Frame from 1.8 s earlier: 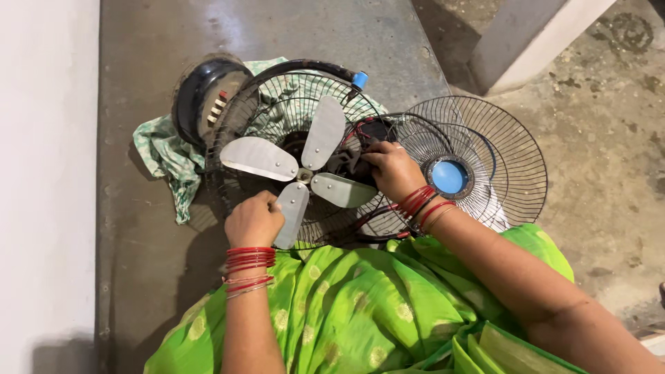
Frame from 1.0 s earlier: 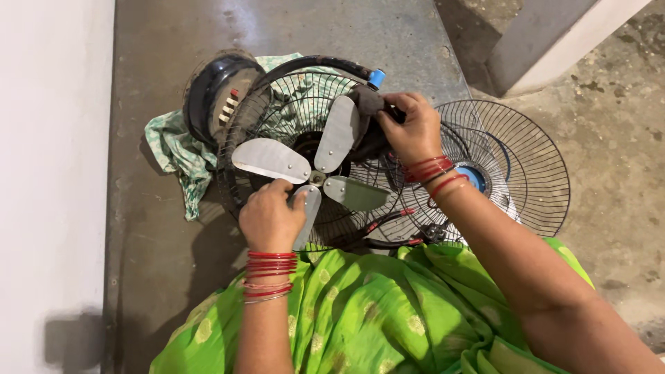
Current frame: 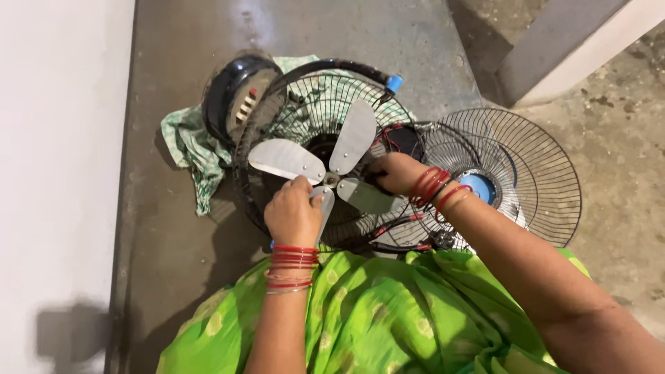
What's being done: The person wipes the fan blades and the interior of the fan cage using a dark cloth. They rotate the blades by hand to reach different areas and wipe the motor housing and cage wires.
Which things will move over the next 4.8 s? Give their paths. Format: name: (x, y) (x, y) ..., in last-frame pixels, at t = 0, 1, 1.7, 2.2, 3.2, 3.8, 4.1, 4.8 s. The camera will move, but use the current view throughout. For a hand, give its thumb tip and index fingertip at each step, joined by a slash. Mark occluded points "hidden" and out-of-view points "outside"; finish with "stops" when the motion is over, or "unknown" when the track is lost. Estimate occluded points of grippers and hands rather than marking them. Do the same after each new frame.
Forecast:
dark cleaning cloth: (370, 172) (397, 101) (394, 140) (381, 135) (394, 128) (385, 93) (314, 78) (340, 110)
black table fan with silver blades: (330, 180) (335, 174) (336, 167) (333, 168) (339, 170) (340, 168) (338, 170) (330, 168)
left hand: (321, 196)/(308, 191) (320, 194)/(311, 187) (320, 189)/(312, 182) (315, 188)/(313, 180) (320, 189)/(318, 181) (320, 178)/(292, 150) (315, 181)/(288, 153) (309, 177)/(280, 145)
right hand: (379, 175)/(368, 168) (414, 99)/(414, 85) (404, 144)/(402, 134) (349, 170)/(349, 147) (384, 117)/(396, 133) (326, 110)/(330, 98) (319, 74)/(326, 76) (267, 147)/(269, 122)

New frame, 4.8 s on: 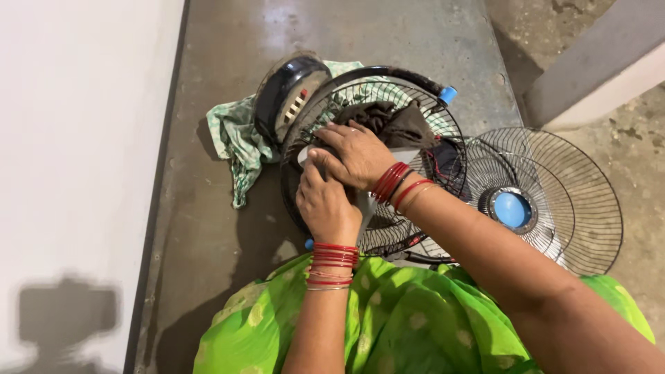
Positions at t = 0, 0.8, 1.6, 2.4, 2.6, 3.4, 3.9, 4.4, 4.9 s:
dark cleaning cloth: (387, 123) (394, 112) (392, 121) (391, 110) (350, 106) (422, 142) (431, 150) (433, 186) (445, 188)
black table fan with silver blades: (368, 179) (373, 176) (375, 173) (379, 172) (382, 175) (382, 179) (383, 179) (382, 176) (382, 173)
left hand: (345, 185)/(322, 151) (347, 189)/(327, 158) (338, 179)/(329, 165) (290, 177)/(287, 178) (292, 179)/(288, 177) (293, 177)/(288, 177) (292, 179)/(289, 178) (295, 179)/(289, 175) (309, 194)/(281, 172)
right hand: (311, 152)/(314, 127) (343, 136)/(326, 114) (333, 128)/(323, 119) (323, 115)/(309, 101) (365, 92)/(350, 77) (449, 148)/(452, 142) (460, 165)/(455, 155) (418, 241)/(418, 230) (480, 195)/(470, 197)

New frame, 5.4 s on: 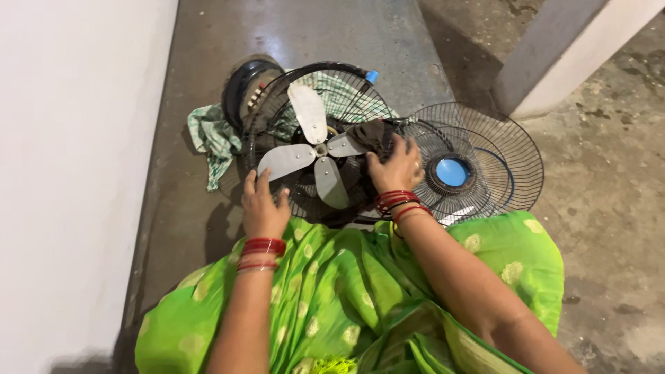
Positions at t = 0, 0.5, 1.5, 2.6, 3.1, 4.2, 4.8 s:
dark cleaning cloth: (374, 148) (379, 164) (385, 174) (349, 146) (324, 181) (295, 168) (331, 193)
black table fan with silver blades: (321, 151) (324, 149) (331, 147) (337, 131) (342, 127) stops
left hand: (285, 192)/(266, 169) (291, 198)/(274, 172) (279, 194)/(256, 174) (254, 165)/(267, 161) (253, 164)/(271, 158) (255, 157)/(277, 152) (255, 160)/(275, 158)
right hand: (371, 158)/(396, 138) (385, 130)/(382, 122) (375, 200)/(368, 195) (362, 168)/(357, 143) (336, 191)/(339, 178) (303, 184)/(291, 155) (339, 195)/(336, 184)

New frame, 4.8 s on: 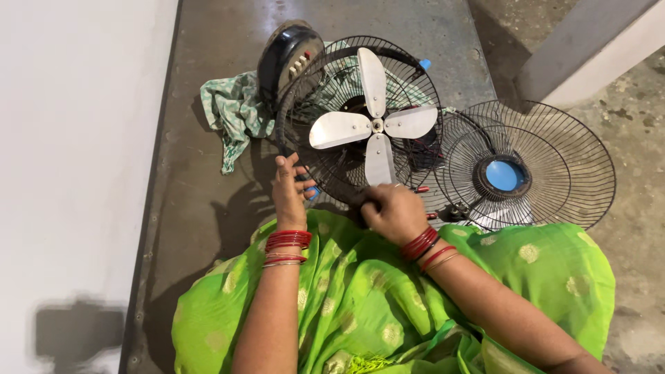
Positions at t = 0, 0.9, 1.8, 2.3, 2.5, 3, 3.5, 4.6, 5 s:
dark cleaning cloth: (359, 202) (345, 175) (339, 194) (352, 144) (319, 170) (318, 136) (336, 128) (447, 153) (398, 147)
black table fan with silver blades: (377, 126) (377, 124) (370, 135) (372, 135) (374, 139) (364, 139) (369, 138) (374, 148) (364, 143)
left hand: (278, 160)/(296, 154) (275, 161)/(296, 155) (296, 166)/(287, 168) (302, 157)/(283, 150) (295, 158)/(289, 155) (294, 156)/(283, 146) (301, 174)/(289, 143) (300, 181)/(286, 144) (340, 181)/(307, 147)
right hand: (368, 206)/(365, 192) (356, 199)/(350, 171) (351, 218)/(347, 207) (352, 173)/(352, 140) (328, 195)/(317, 177) (313, 134)/(336, 145) (322, 133)/(346, 145) (472, 136)/(454, 135) (393, 150)/(392, 145)

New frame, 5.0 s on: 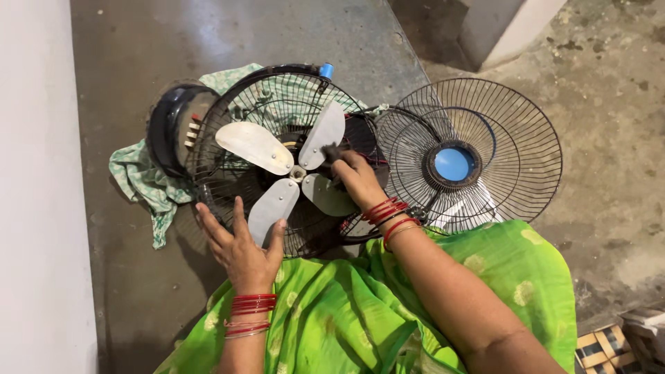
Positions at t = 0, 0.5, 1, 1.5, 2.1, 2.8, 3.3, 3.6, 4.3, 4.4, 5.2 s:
dark cleaning cloth: (343, 158) (334, 176) (337, 174) (330, 155) (297, 172) (337, 189) (330, 169) (340, 188) (316, 169) (316, 170) (332, 192)
black table fan with silver blades: (297, 173) (297, 173) (296, 177) (296, 179) (300, 172) (299, 174) (303, 175) (299, 179) (310, 174) (310, 174) (312, 181)
left hand: (282, 222)/(237, 197) (291, 221)/(254, 190) (298, 227)/(286, 194) (300, 232)/(282, 194) (299, 231)/(270, 192) (303, 237)/(283, 195) (302, 228)/(292, 192) (308, 238)/(312, 204) (309, 206)/(311, 163) (312, 210)/(314, 170) (330, 226)/(334, 195)
right hand: (337, 165)/(338, 156) (338, 166)/(333, 162) (327, 181)/(329, 178) (316, 178)/(326, 152) (303, 210)/(284, 178) (341, 197)/(345, 191) (315, 219)/(305, 194) (322, 233)/(317, 222) (327, 218)/(309, 186) (332, 215)/(313, 189) (343, 215)/(334, 206)

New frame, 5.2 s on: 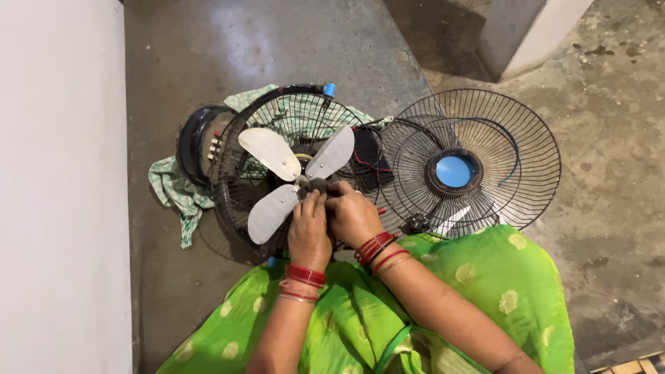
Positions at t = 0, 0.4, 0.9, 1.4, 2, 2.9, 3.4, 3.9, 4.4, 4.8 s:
dark cleaning cloth: (320, 191) (336, 215) (329, 191) (320, 207) (313, 186) (321, 222) (328, 221) (352, 203) (361, 204) (364, 178)
black table fan with silver blades: (302, 182) (297, 178) (299, 179) (297, 183) (294, 180) (286, 184) (282, 182) (289, 175) (298, 177) (300, 169)
left hand: (320, 222)/(323, 195) (332, 237)/(334, 220) (328, 221)/(326, 189) (317, 235)/(318, 215) (314, 224)/(312, 193) (317, 252)/(319, 226) (311, 228)/(293, 202) (241, 218)/(193, 204) (217, 207)/(215, 194) (242, 228)/(233, 215)
right hand: (329, 212)/(322, 204) (342, 228)/(337, 225) (339, 215)/(330, 198) (329, 233)/(323, 225) (325, 219)/(318, 200) (326, 244)/(324, 237) (339, 216)/(342, 205) (356, 211)/(371, 206) (369, 207)/(373, 196) (373, 175)/(383, 164)

